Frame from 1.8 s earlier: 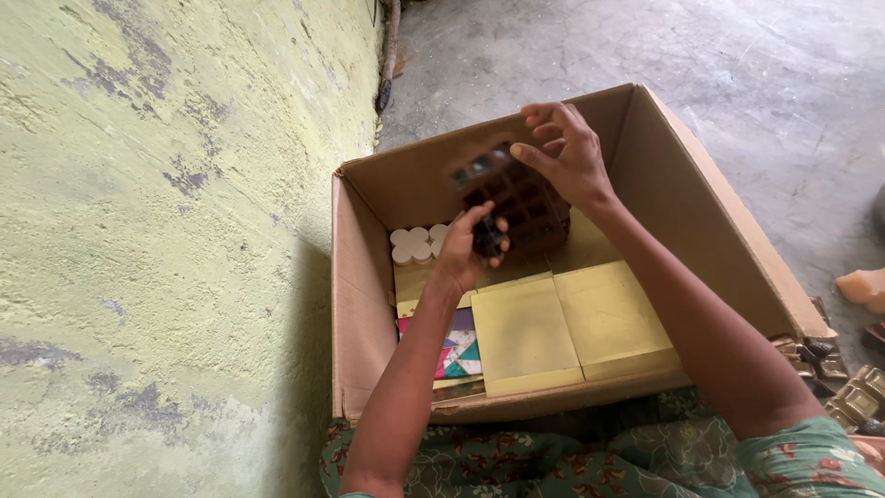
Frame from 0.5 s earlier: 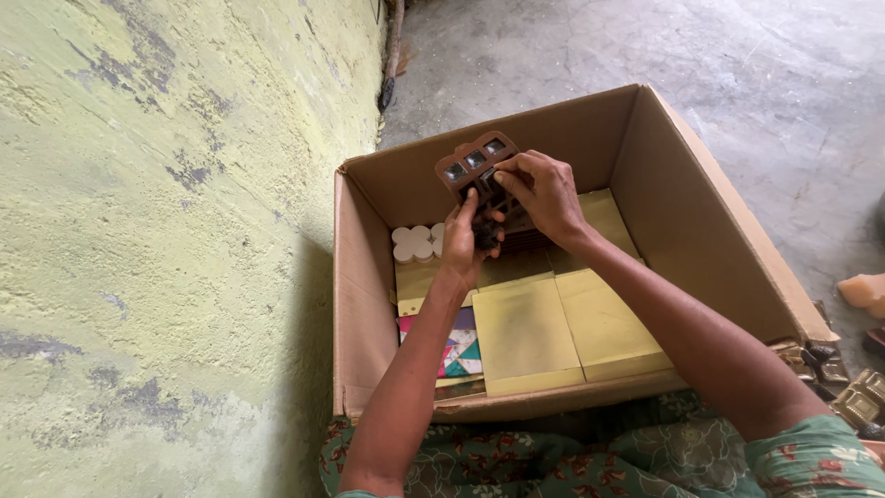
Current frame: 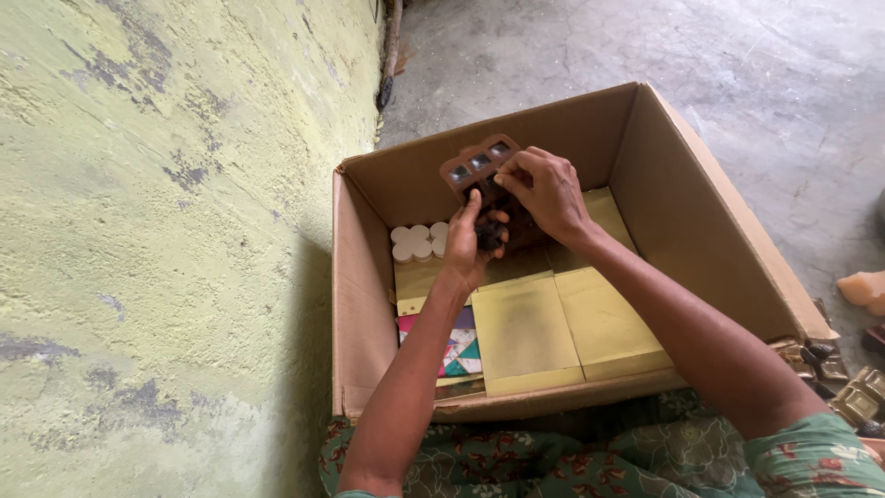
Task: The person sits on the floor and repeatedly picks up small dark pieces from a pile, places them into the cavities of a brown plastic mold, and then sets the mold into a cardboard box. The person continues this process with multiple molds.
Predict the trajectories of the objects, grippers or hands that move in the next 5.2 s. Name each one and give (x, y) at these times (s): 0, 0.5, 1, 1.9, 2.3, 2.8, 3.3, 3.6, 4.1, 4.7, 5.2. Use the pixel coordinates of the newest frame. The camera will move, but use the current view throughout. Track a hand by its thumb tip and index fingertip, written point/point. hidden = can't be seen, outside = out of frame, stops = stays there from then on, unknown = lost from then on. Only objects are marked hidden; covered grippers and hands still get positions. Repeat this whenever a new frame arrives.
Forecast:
brown mold with square cavities: (496, 192) (484, 190) (488, 194) (498, 197) (479, 193) (483, 193) (500, 195) (501, 200) (504, 203) (479, 191) (477, 187)
handful of small dark pieces: (489, 234) (478, 229) (480, 234) (483, 235) (471, 229) (474, 225) (491, 232) (492, 236) (495, 240) (517, 203) (538, 168)
left hand: (473, 189)/(495, 199) (454, 184)/(479, 190) (457, 187)/(482, 195) (469, 187)/(492, 200) (447, 194)/(481, 193) (459, 191)/(482, 198) (495, 205)/(499, 203) (500, 206)/(503, 205) (505, 204)/(510, 202) (456, 191)/(478, 191) (454, 192)/(472, 188)
right hand: (500, 177)/(508, 172) (494, 230)/(475, 215) (525, 154)/(519, 142) (519, 169)/(523, 143) (487, 229)/(482, 207) (494, 187)/(490, 169) (496, 185)/(491, 170) (495, 189)/(496, 175) (499, 189)/(508, 182) (478, 240)/(468, 217) (537, 143)/(524, 150)

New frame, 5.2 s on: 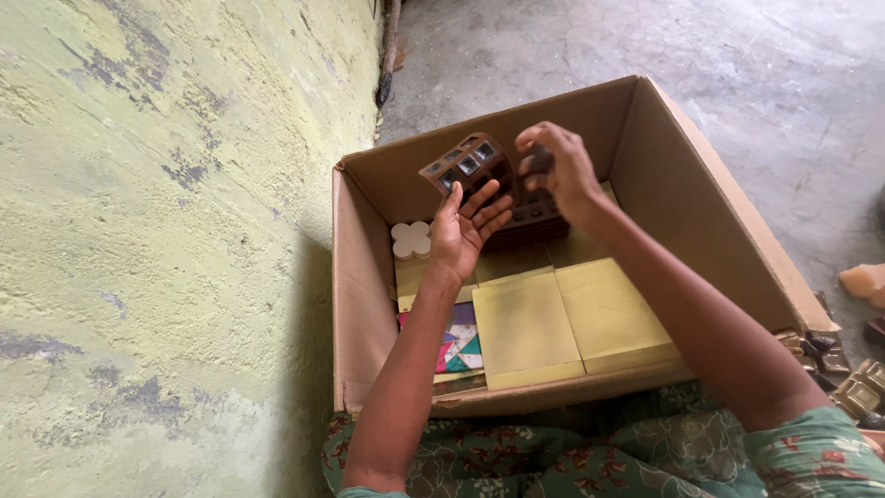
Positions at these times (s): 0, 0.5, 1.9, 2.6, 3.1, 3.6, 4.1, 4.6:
brown mold with square cavities: (477, 181) (505, 178) (473, 200) (464, 201) (467, 203) (469, 201) (493, 205) (494, 215)
left hand: (454, 187)/(473, 182) (494, 198)/(476, 224) (463, 182)/(459, 175) (451, 180)/(438, 172) (455, 181)/(441, 172) (459, 181)/(448, 172) (488, 194)/(480, 183) (490, 205)/(483, 188)
right hand: (537, 136)/(524, 143) (516, 157)/(519, 156) (543, 164)/(531, 152) (503, 199)/(490, 177) (506, 202)/(482, 184) (496, 194)/(493, 162) (508, 176)/(506, 178) (546, 188)/(548, 166)

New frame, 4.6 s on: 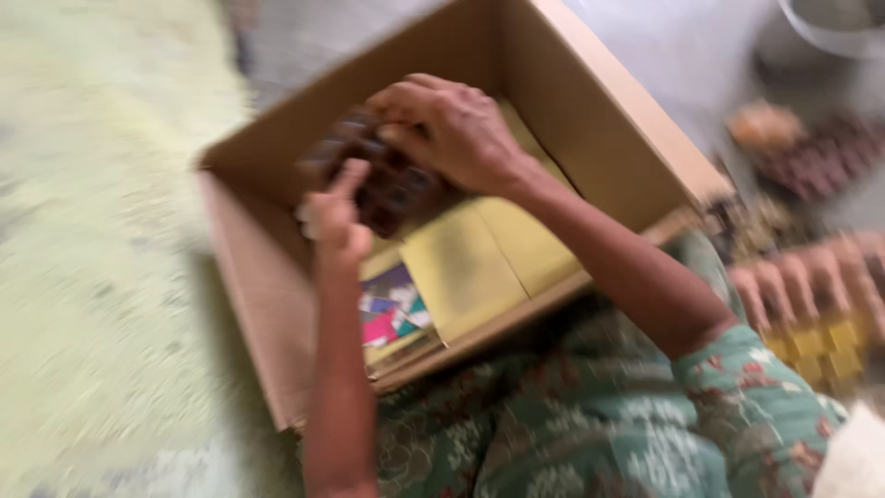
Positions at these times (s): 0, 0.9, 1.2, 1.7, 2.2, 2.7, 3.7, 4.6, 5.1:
small dark cube piece: hidden (883, 233) (883, 233) (883, 233) (883, 233) (883, 233) (883, 233) outside outside
bunch of small dark pieces: hidden outside outside outside outside outside (881, 269) outside outside
left hand: (360, 166)/(348, 149) (349, 144)/(345, 148) (360, 146)/(362, 139) (358, 149)/(355, 143) (358, 150)/(353, 141) (359, 153)/(354, 141) (353, 150)/(349, 146) (353, 153)/(350, 148) (368, 169)/(352, 154)
right hand: (392, 132)/(382, 105) (827, 257)/(823, 253) (726, 222)/(726, 217) (714, 233)/(722, 206) (730, 189)/(727, 193) (714, 184)/(708, 179) (876, 288)/(870, 261) (859, 254)/(858, 230) outside

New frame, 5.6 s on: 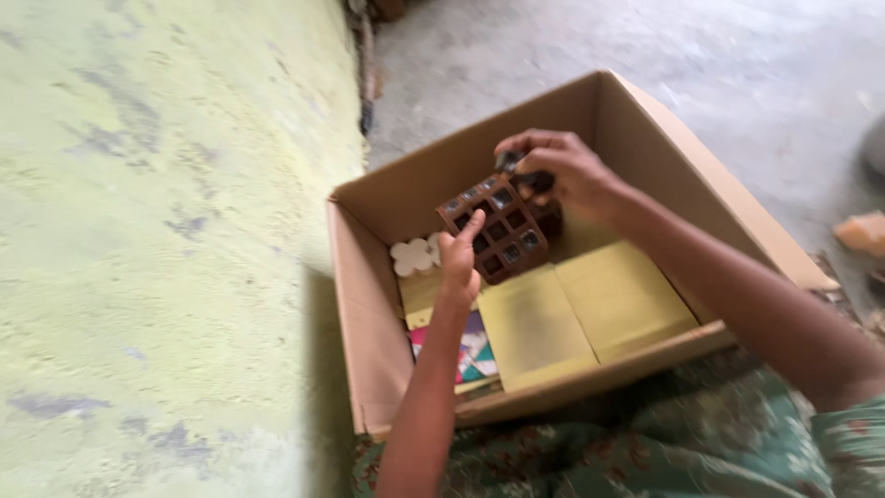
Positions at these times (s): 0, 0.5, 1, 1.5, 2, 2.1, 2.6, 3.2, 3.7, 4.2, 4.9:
small dark cube piece: (507, 162) (496, 203) (485, 210) (484, 212) hidden hidden hidden hidden hidden hidden hidden
bunch of small dark pieces: (536, 181) (517, 211) (512, 196) (513, 195) (519, 194) (519, 198) (505, 197) (506, 195) (519, 190) hidden hidden
left hand: (480, 213)/(467, 209) (474, 210)/(478, 214) (467, 210)/(479, 209) (468, 209)/(484, 213) (462, 209)/(475, 215) (456, 209)/(467, 219) (460, 208)/(489, 209) (473, 205)/(495, 204) (461, 212)/(473, 212) (453, 208)/(466, 208) (457, 205)/(472, 200)
right hand: (523, 166)/(504, 152) (504, 199)/(493, 197) (491, 205)/(492, 198) (490, 208)/(494, 196) (500, 179)/(490, 187) (505, 185)/(488, 187) (485, 215)/(479, 207) (487, 210)/(497, 204) (509, 176)/(494, 174) (487, 204)/(481, 197) (480, 230)/(484, 221)

